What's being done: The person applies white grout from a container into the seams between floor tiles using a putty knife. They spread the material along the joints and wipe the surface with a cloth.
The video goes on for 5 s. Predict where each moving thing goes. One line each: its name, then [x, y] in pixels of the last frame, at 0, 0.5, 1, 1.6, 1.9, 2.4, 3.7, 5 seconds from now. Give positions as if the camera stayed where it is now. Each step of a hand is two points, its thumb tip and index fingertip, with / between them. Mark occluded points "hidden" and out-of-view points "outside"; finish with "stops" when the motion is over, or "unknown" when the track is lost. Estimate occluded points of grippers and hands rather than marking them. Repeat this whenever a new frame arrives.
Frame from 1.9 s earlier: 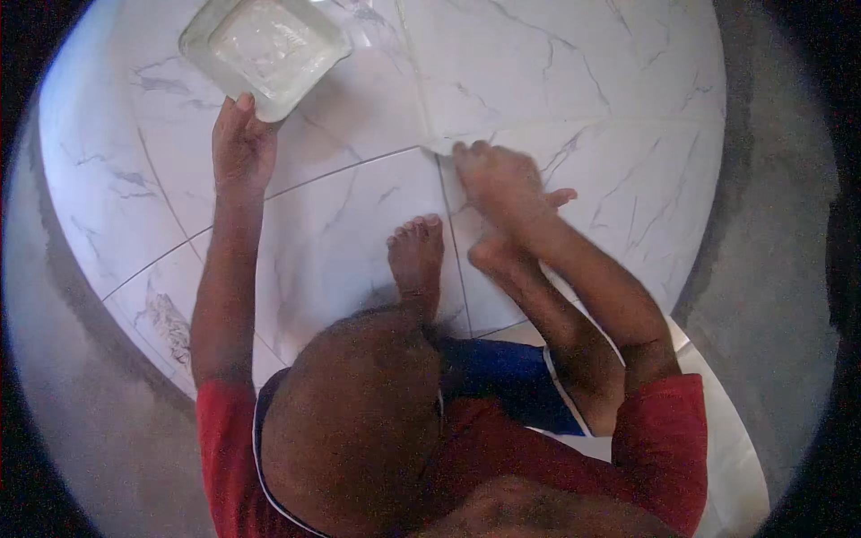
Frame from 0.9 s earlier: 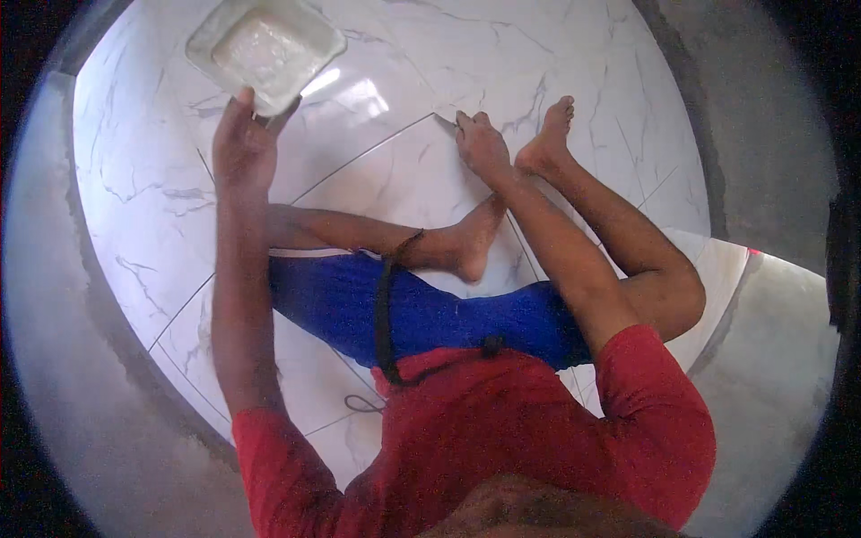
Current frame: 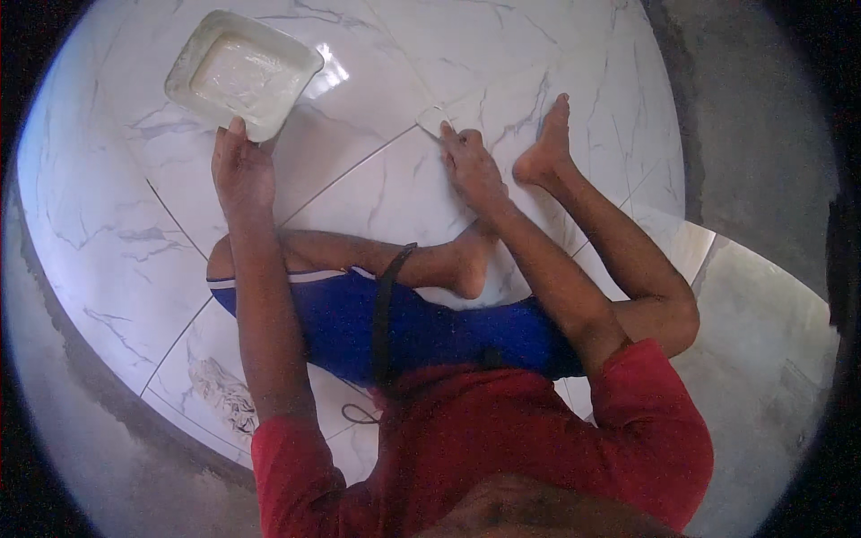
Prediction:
white square grout container: [243, 75] [243, 75] [245, 74] [247, 72] [249, 73] [249, 73] [258, 73] [267, 72]
putty knife: [435, 125] [422, 100] [438, 128] [457, 147] [461, 137] [456, 129] [466, 142] [479, 185]
left hand: [231, 123]/[232, 100] [232, 122]/[235, 98] [232, 120]/[236, 98] [233, 119]/[237, 97] [237, 120]/[240, 98] [235, 118]/[239, 97] [244, 115]/[246, 93] [253, 114]/[255, 93]
right hand: [447, 156]/[445, 126] [437, 102]/[435, 83] [464, 143]/[458, 131] [479, 160]/[475, 144] [474, 143]/[478, 129] [471, 143]/[474, 127] [480, 148]/[483, 138] [495, 203]/[498, 191]

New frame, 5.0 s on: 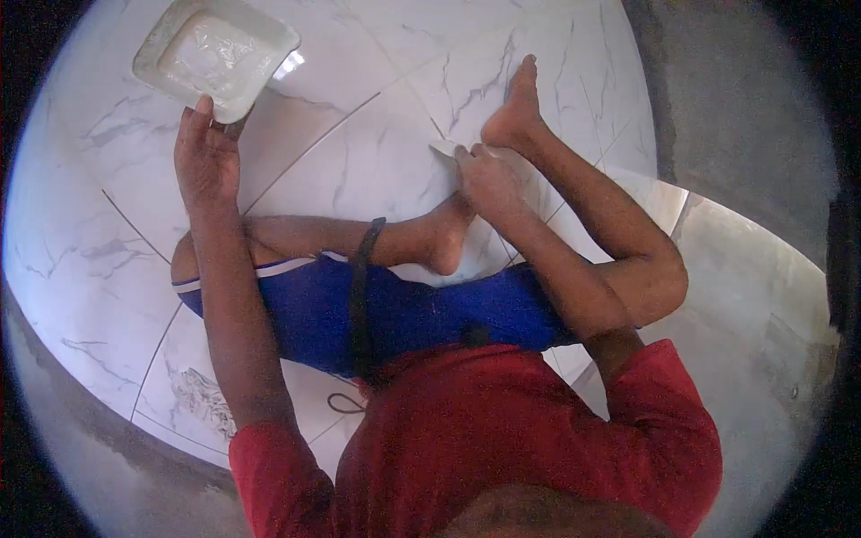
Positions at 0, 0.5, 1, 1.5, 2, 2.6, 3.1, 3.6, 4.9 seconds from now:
white square grout container: [215, 55] [215, 55] [218, 55] [215, 56] [224, 53] [218, 59] [221, 54] [224, 54] [262, 60]
putty knife: [447, 152] [436, 146] [423, 144] [406, 95] [461, 138] [474, 115] [460, 119] [439, 108] [402, 87]
left hand: [202, 100]/[205, 79] [203, 102]/[206, 82] [204, 101]/[206, 84] [201, 103]/[203, 84] [206, 97]/[209, 79] [200, 103]/[204, 87] [203, 101]/[206, 83] [205, 101]/[209, 84] [260, 104]/[239, 82]
right hand: [465, 169]/[467, 157] [447, 167]/[452, 168] [439, 165]/[448, 158] [427, 107]/[423, 91] [482, 151]/[473, 137] [495, 113]/[481, 108] [484, 116]/[473, 110] [467, 111]/[456, 102] [398, 95]/[405, 67]

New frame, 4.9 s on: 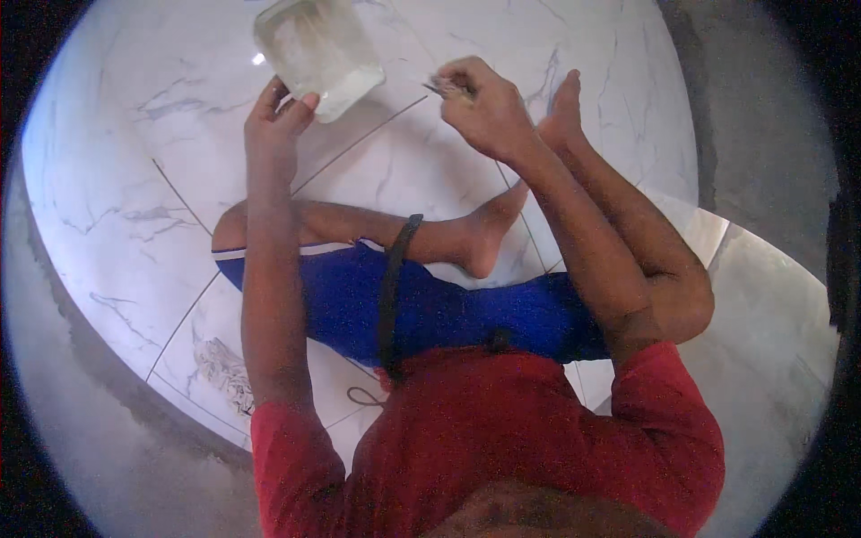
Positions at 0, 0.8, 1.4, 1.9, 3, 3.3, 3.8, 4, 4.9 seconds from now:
white square grout container: [318, 55] [348, 62] [329, 48] [320, 41] [308, 50] [316, 48] [311, 48] stops
putty knife: [445, 89] [368, 49] [346, 97] [323, 45] [352, 75] [336, 13] [329, 9] [349, 56] [331, 21]
left hand: [313, 94]/[295, 73] [341, 108]/[320, 79] [319, 106]/[312, 82] [319, 102]/[306, 80] [309, 99]/[296, 73] stops
right hand: [441, 95]/[449, 71] [392, 73]/[388, 60] [382, 129]/[378, 113] [355, 82]/[350, 56] [373, 66]/[366, 48] [362, 40]/[357, 21] [347, 33]/[350, 14] [366, 71]/[369, 49] [361, 31]/[354, 15]

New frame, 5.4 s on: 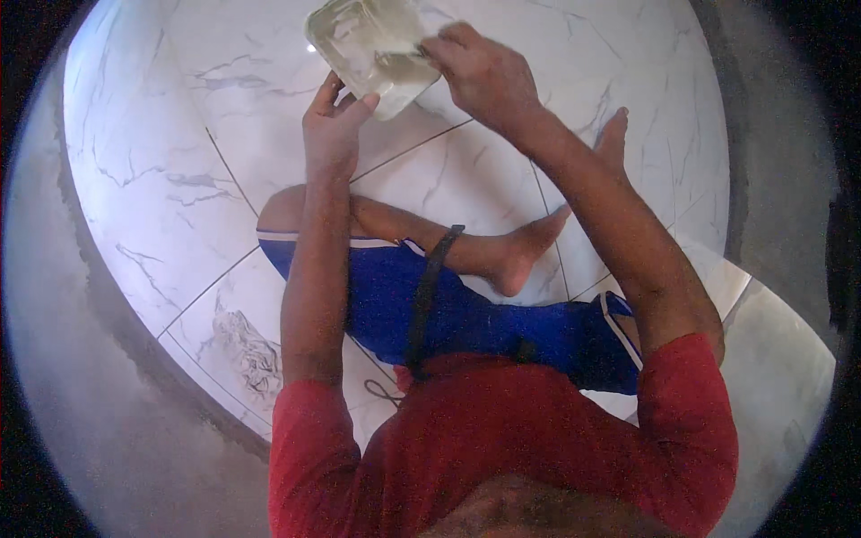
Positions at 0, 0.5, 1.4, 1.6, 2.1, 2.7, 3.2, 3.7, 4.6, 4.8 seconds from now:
white square grout container: [373, 50] [378, 48] [394, 59] [377, 55] [375, 51] [264, 61] [249, 9] [285, 111] [294, 217] [306, 210]
putty knife: [406, 50] [426, 67] [485, 114] [489, 122] [490, 126] [479, 108] [471, 98] [455, 104] [450, 115] [485, 138]
left hand: [373, 95]/[351, 67] [385, 99]/[355, 66] [403, 111]/[368, 76] [391, 105]/[356, 73] [382, 99]/[348, 66] [270, 120]/[261, 91] [178, 155]/[218, 80] [280, 195]/[280, 131] [311, 283]/[292, 239] [321, 276]/[305, 233]
right hand: [439, 61]/[430, 48] [433, 78]/[438, 73] [510, 129]/[498, 128] [507, 138]/[504, 133] [509, 145]/[510, 129] [501, 117]/[501, 108] [482, 107]/[483, 93] [476, 105]/[473, 94] [480, 119]/[475, 114] [513, 139]/[511, 136]

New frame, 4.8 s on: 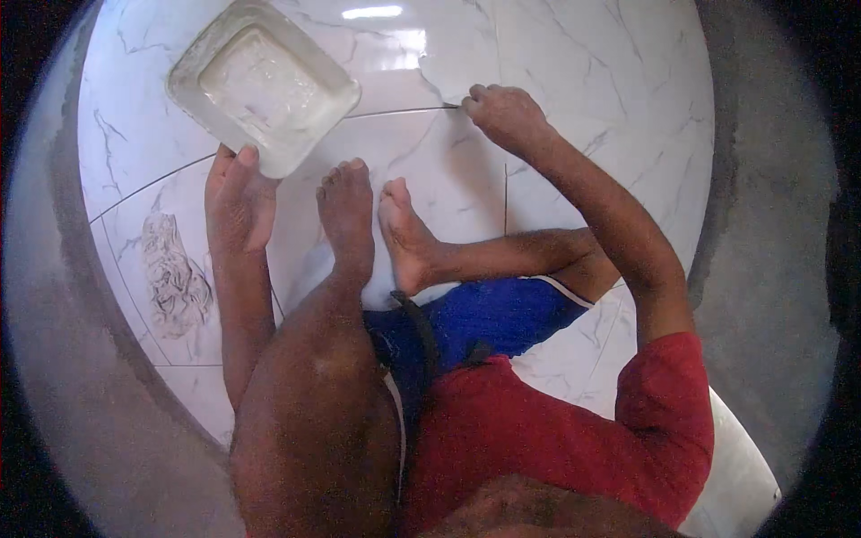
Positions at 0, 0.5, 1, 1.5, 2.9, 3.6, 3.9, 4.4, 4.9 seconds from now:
white square grout container: [261, 86] [264, 82] [229, 114] [215, 127] [219, 117] [215, 105] stops
putty knife: [456, 105] [491, 107] [457, 110] [409, 117] [502, 128] [434, 119] [431, 112] [412, 106] [400, 95]
left hand: [244, 146]/[252, 116] [243, 142]/[250, 112] [215, 172]/[221, 140] [205, 175]/[217, 141] [208, 179]/[210, 155] [207, 169]/[195, 137] unknown
right hand: [483, 114]/[482, 111] [503, 111]/[513, 110] [464, 110]/[478, 110] [429, 138]/[432, 129] [524, 144]/[518, 125] [463, 129]/[454, 114] [461, 121]/[447, 104] [447, 112]/[433, 101] [417, 87]/[427, 85]

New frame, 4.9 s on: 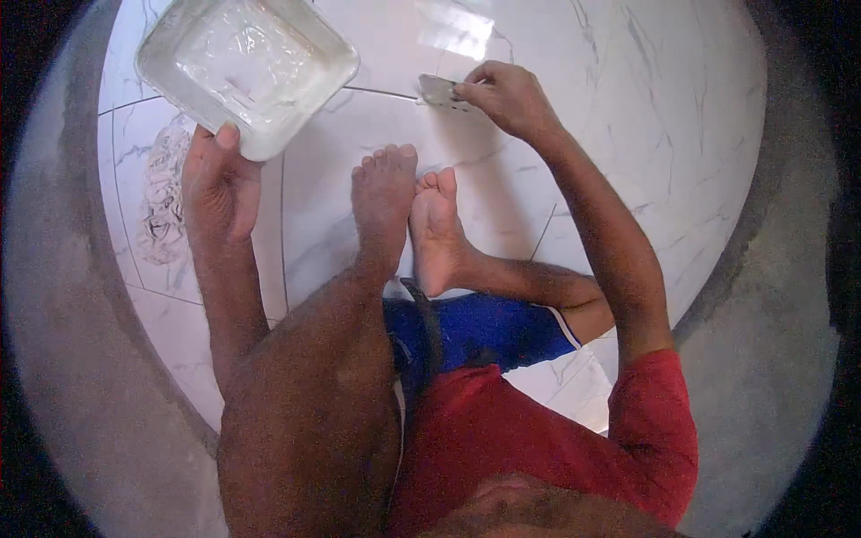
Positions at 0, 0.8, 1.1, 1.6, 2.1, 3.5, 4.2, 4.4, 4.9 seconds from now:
white square grout container: [246, 62] [246, 59] [239, 59] [243, 52] [241, 55] [260, 47] [252, 75] [251, 76] [254, 69]
putty knife: [443, 91] [440, 100] [433, 114] [468, 118] [416, 104] [544, 142] [466, 89] [443, 76] [388, 50]
left hand: [225, 119]/[237, 87] [223, 128]/[234, 85] [213, 133]/[226, 87] [212, 134]/[225, 87] [214, 131]/[224, 85] [229, 124]/[242, 77] [239, 128]/[238, 100] [243, 124]/[240, 97] [254, 107]/[242, 87]
right hand: [463, 90]/[473, 89] [462, 107]/[464, 108] [460, 126]/[467, 122] [471, 124]/[489, 114] [440, 116]/[443, 116] [562, 158]/[568, 153] [461, 86]/[465, 84] [412, 69]/[415, 73] [399, 53]/[412, 57]

